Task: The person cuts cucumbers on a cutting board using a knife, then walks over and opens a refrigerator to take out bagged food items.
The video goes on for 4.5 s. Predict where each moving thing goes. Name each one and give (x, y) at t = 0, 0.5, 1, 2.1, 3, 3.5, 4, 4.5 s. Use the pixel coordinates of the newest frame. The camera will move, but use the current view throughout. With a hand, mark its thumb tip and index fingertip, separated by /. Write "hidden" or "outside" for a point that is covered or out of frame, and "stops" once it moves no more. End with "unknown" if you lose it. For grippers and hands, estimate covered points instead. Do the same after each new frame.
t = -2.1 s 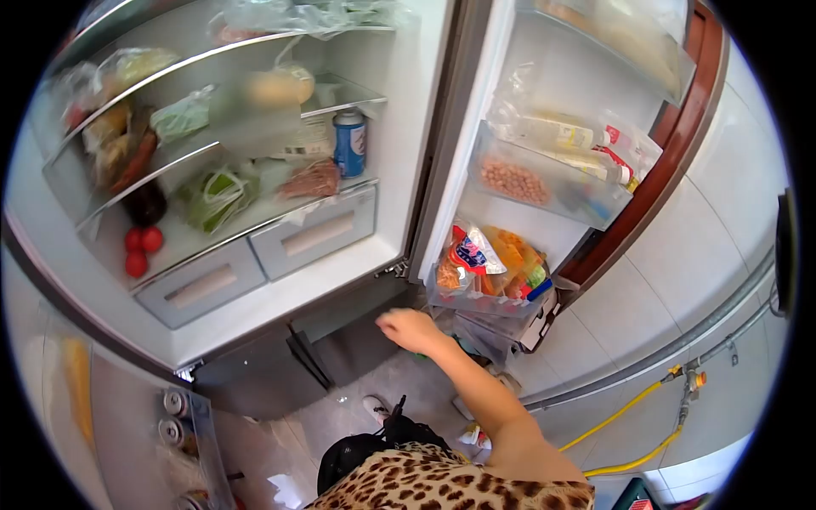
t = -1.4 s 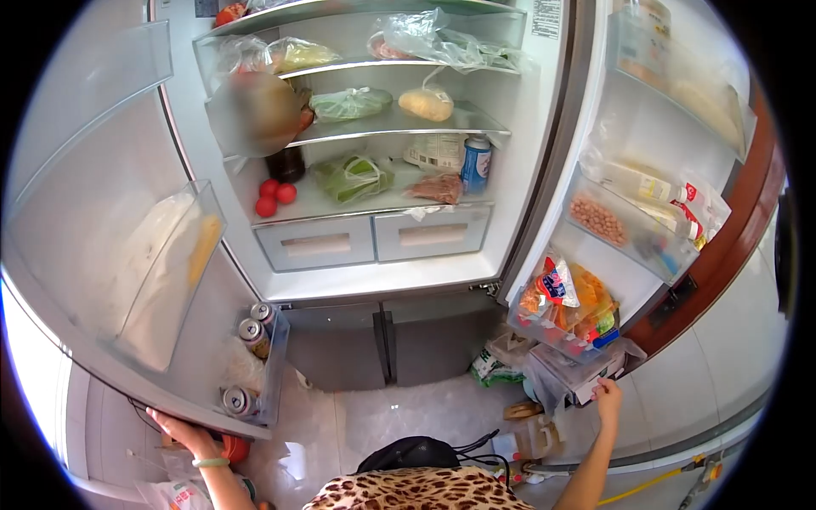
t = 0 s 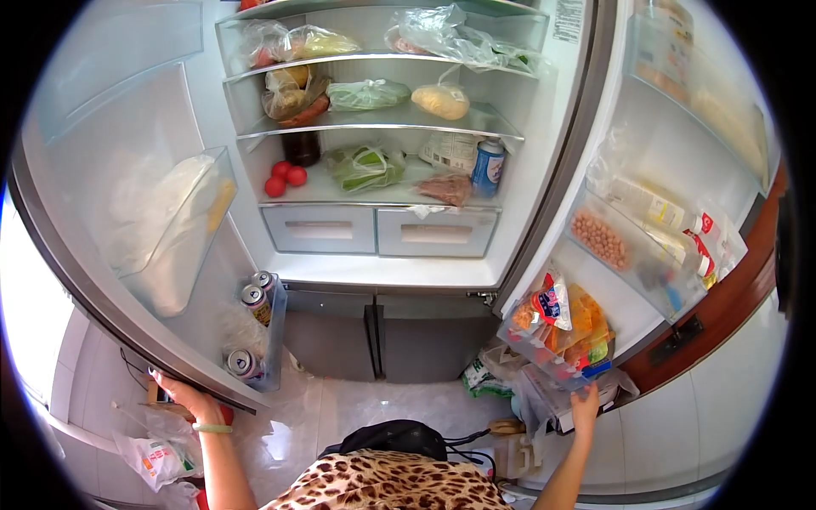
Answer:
left-hinged upper refrigerator door: (140, 217) (137, 221) (138, 236) (151, 208) (137, 218) (130, 221) (134, 233) (134, 233)
right-hinged upper refrigerator door: (650, 217) (634, 222) (608, 227) (653, 217) (646, 203) (636, 190) stops
left hand: (156, 374)/(160, 359) (156, 372)/(159, 355) (151, 378)/(157, 360) (147, 370)/(153, 353) (144, 370)/(149, 352) (128, 377)/(129, 365) (309, 261)/(305, 236) (354, 111)/(351, 94)
right hand: (572, 396)/(594, 381) (572, 396)/(594, 381) (569, 402)/(588, 387) (624, 385)/(645, 374) (614, 381)/(641, 366) (660, 392)/(675, 382) (464, 265)/(457, 252) (377, 82)/(380, 76)

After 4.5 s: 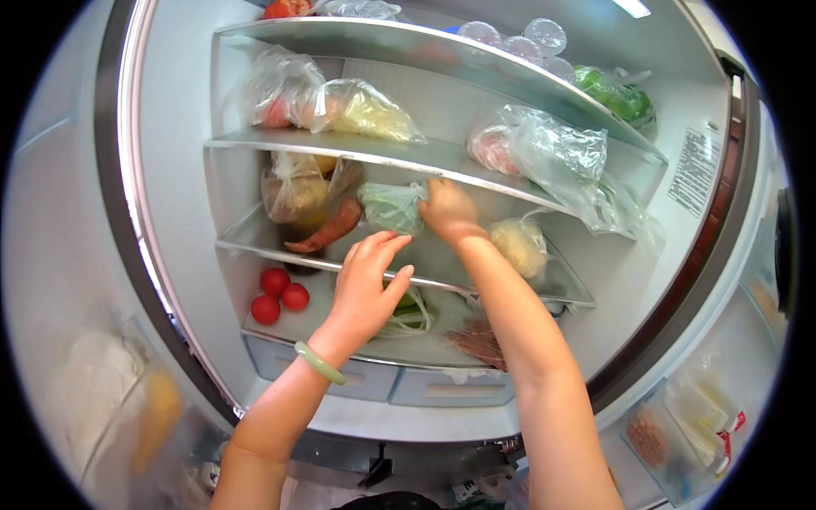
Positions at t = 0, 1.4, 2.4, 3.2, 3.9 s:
knotted bag of pale green vegetables: (395, 207) (441, 246) (431, 234) stops
left hand: (407, 273)/(405, 238) (451, 244)/(450, 208) (447, 246)/(438, 218) (453, 248)/(439, 222) (446, 244)/(424, 210)
right hand: (426, 199)/(428, 187) (480, 206)/(477, 200) (452, 231)/(449, 229) (455, 241)/(452, 235) (477, 225)/(478, 220)

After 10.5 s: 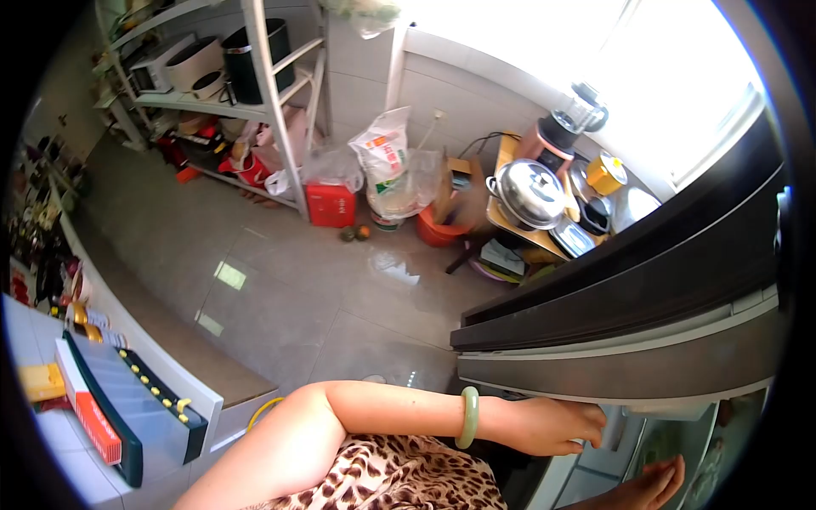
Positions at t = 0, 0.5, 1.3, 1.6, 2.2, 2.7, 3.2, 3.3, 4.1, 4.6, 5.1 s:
left-hinged upper refrigerator door: (637, 325) (644, 340) (683, 329) (740, 370) (715, 392) (683, 308) (656, 357) stops
gray right-hinged freezer door: hidden hidden hidden (485, 500) (485, 500) (485, 500) (485, 500) (485, 500) (485, 500) (473, 494) (434, 506)
left hand: (575, 453)/(589, 448) (567, 470)/(583, 468) (563, 469)/(584, 466) (573, 441)/(594, 435) (563, 432)/(578, 425) (543, 403)/(552, 397) (545, 392)/(551, 385) (544, 392)/(550, 386) (541, 380)/(545, 380) (537, 376)/(542, 377) (517, 450)/(519, 453)
right hand: (680, 473)/(682, 458) (676, 501)/(681, 488) outside outside outside outside outside outside (500, 472)/(507, 467) (485, 460)/(489, 458) (378, 508)/(386, 508)

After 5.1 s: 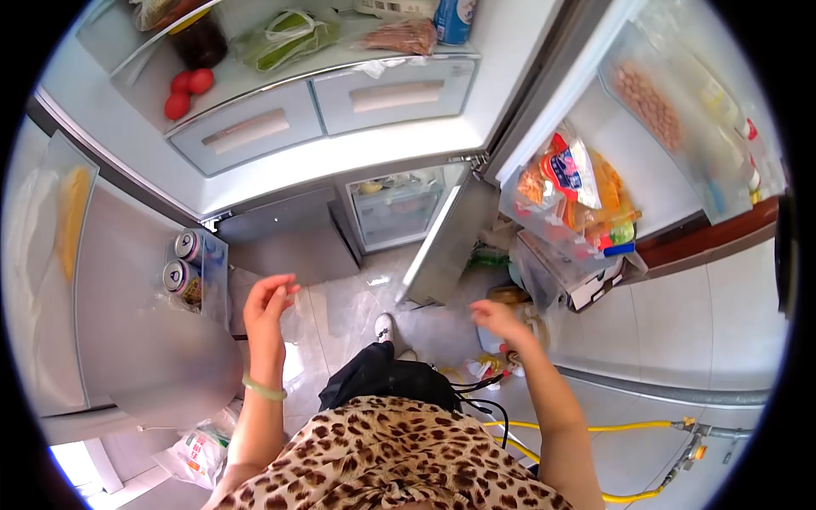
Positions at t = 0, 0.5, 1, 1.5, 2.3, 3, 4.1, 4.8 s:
gray right-hinged freezer door: (449, 240) (487, 264) stops
clear bag of yellow noodles: outside outside outside outside outside outside (463, 270) (441, 266)
left hand: (283, 288)/(286, 279) (372, 232)/(377, 227) (390, 193)/(396, 191) (391, 206)/(396, 204) outside outside (448, 292)/(449, 250) (429, 271)/(429, 246)
right hand: (471, 319)/(468, 306) (539, 291)/(548, 282) (521, 313)/(525, 301) (460, 283)/(458, 273) (425, 255)/(422, 248) (432, 294)/(429, 287) (492, 304)/(484, 269) (476, 286)/(462, 261)

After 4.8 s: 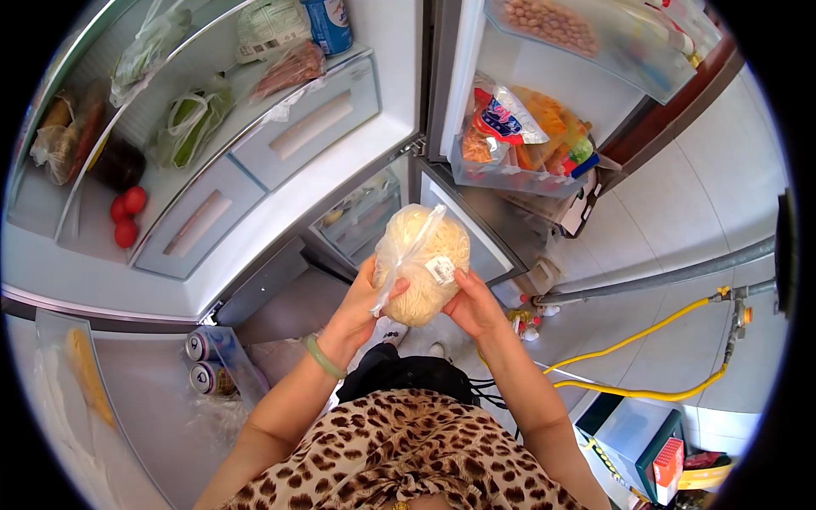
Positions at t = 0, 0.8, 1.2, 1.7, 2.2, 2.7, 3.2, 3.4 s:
clear bag of yellow noodles: (421, 264) (336, 312) (343, 279) (376, 273) (386, 280) (387, 287) (383, 294) (378, 290)
left hand: (407, 279)/(400, 252) (316, 310)/(333, 302) (328, 280)/(319, 267) (367, 285)/(342, 253) (360, 273)/(363, 261) (365, 278)/(368, 266) (355, 282)/(375, 280) (350, 281)/(371, 278)
right hand: (456, 270)/(437, 251) (394, 266)/(388, 264) (374, 252)/(370, 250) (405, 262)/(399, 254) (420, 267)/(410, 257) (422, 269)/(413, 262) (427, 259)/(410, 263) (430, 259)/(412, 262)

